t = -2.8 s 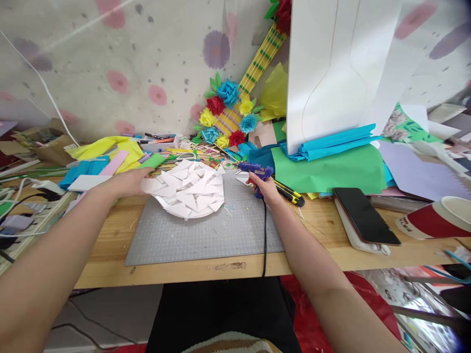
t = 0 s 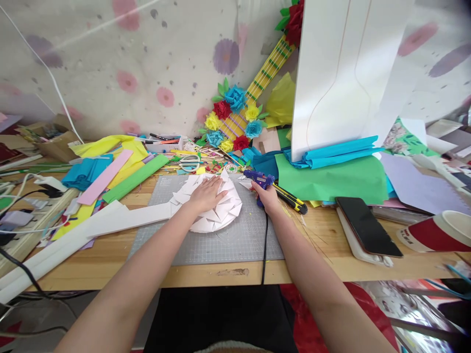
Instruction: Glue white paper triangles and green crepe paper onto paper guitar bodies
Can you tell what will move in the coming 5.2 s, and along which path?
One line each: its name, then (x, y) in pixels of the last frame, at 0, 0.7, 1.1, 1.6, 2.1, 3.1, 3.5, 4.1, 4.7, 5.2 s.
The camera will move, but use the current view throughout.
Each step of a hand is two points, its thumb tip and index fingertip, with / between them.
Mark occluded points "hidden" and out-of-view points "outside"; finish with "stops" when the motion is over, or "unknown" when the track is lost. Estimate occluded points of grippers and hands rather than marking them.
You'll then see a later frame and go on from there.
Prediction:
left hand: (227, 191)/(223, 180) (219, 189)/(216, 180) (219, 189)/(216, 180) (217, 194)/(217, 184) (218, 199)/(219, 187) (218, 197)/(224, 189) (194, 162)/(198, 162) (207, 169)/(210, 163) (188, 158)/(186, 159) (188, 158)/(190, 158)

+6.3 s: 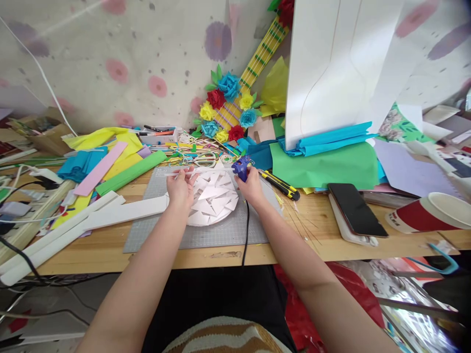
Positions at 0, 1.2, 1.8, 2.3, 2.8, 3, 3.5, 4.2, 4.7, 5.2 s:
blue hot glue gun: (242, 168) (253, 160) (260, 160) (275, 159) (257, 160) (240, 172) (237, 175) (241, 171) (239, 174) (245, 169)
long translucent glue stick: (190, 173) (253, 168) (307, 185) (318, 191) (298, 170) (284, 167) (281, 165) (287, 168) (285, 168) (291, 171)
white paper triangle: (239, 172) (239, 172) (239, 172) (223, 166) (205, 159) (199, 173) (206, 174) (208, 180) (208, 179) (196, 161)
left hand: (183, 172)/(180, 171) (218, 179)/(216, 167) (224, 175)/(221, 171) (244, 180)/(246, 174) (204, 155)/(207, 158) (194, 165)/(198, 168) (202, 165)/(208, 168) (206, 171)/(211, 175) (209, 171)/(212, 174) (196, 155)/(197, 157)
right hand: (236, 176)/(245, 170) (246, 165)/(251, 165) (251, 163)/(256, 167) (265, 159)/(266, 163) (254, 164)/(251, 173) (238, 177)/(238, 185) (234, 182)/(237, 191) (236, 176)/(242, 185) (235, 180)/(240, 188) (239, 173)/(240, 180)

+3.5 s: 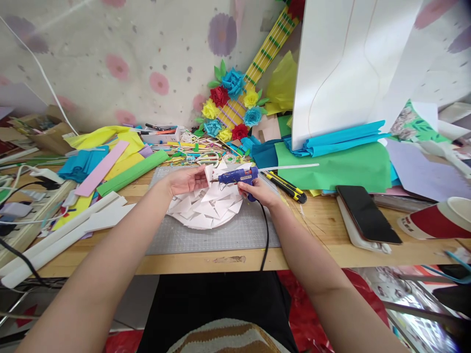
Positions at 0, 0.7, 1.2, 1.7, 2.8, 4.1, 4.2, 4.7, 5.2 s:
blue hot glue gun: (241, 176) (246, 172) (244, 175) (250, 170) (248, 169) (243, 175) (248, 171) (252, 168) (252, 167)
long translucent glue stick: (288, 167) (295, 170) (292, 170) (298, 174) (299, 175) (294, 171) (297, 173) stops
white paper triangle: (209, 175) (211, 181) (211, 180) (198, 161) (210, 175) (204, 162) (205, 164) (209, 173) (207, 172)
left hand: (205, 166)/(211, 169) (209, 172)/(214, 177) (212, 172)/(215, 175) (199, 155)/(200, 158) (208, 167)/(212, 172) (201, 155)/(207, 157) unknown
right hand: (238, 184)/(241, 193) (241, 178)/(246, 187) (239, 182)/(244, 190) (244, 175)/(244, 182) (241, 175)/(245, 179) (238, 182)/(243, 187) (242, 177)/(246, 184) (245, 173)/(248, 183) (244, 172)/(249, 183)

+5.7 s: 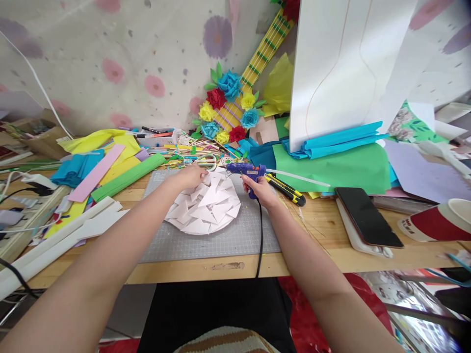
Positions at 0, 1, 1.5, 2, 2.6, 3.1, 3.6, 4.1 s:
blue hot glue gun: (249, 171) (248, 171) (256, 170) (263, 169) (261, 166) (262, 165) (256, 169) (243, 177)
long translucent glue stick: (297, 177) (298, 179) (301, 177) (307, 178) (314, 185) (316, 186) (300, 173) (290, 171)
white paper triangle: (219, 167) (219, 167) (219, 167) (219, 167) (220, 164) (221, 161) (193, 164) (206, 176)
left hand: (201, 177)/(206, 175) (199, 177)/(205, 172) (283, 178)/(285, 171) (264, 158)/(264, 160) (228, 172)/(222, 163) (229, 162)/(224, 150) (193, 161)/(193, 158) (205, 173)/(209, 167)

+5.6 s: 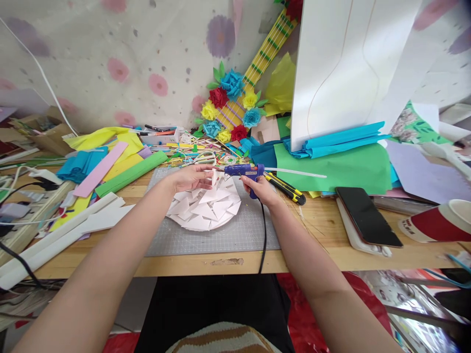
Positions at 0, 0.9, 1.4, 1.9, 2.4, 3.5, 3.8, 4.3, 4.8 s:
blue hot glue gun: (247, 172) (255, 168) (262, 163) (261, 164) (260, 164) (259, 164) (260, 164) (261, 164) (264, 163)
long translucent glue stick: (295, 172) (303, 176) (308, 180) (308, 180) (308, 179) (306, 179) (308, 180) (308, 180) (310, 183)
white paper triangle: (214, 179) (211, 174) (226, 177) (226, 181) (225, 180) (226, 182) hidden hidden hidden
left hand: (215, 174)/(218, 170) (213, 171)/(216, 165) (225, 187)/(226, 179) (224, 188)/(226, 183) (223, 186)/(224, 179) (226, 184)/(226, 180) (225, 185)/(225, 181) (226, 185)/(226, 181) (225, 180)/(223, 170)
right hand: (241, 176)/(246, 186) (248, 170)/(249, 181) (254, 165)/(253, 176) (252, 165)/(252, 177) (252, 166)/(252, 177) (251, 166)/(251, 178) (252, 166)/(252, 178) (252, 166)/(253, 178) (256, 163)/(256, 175)

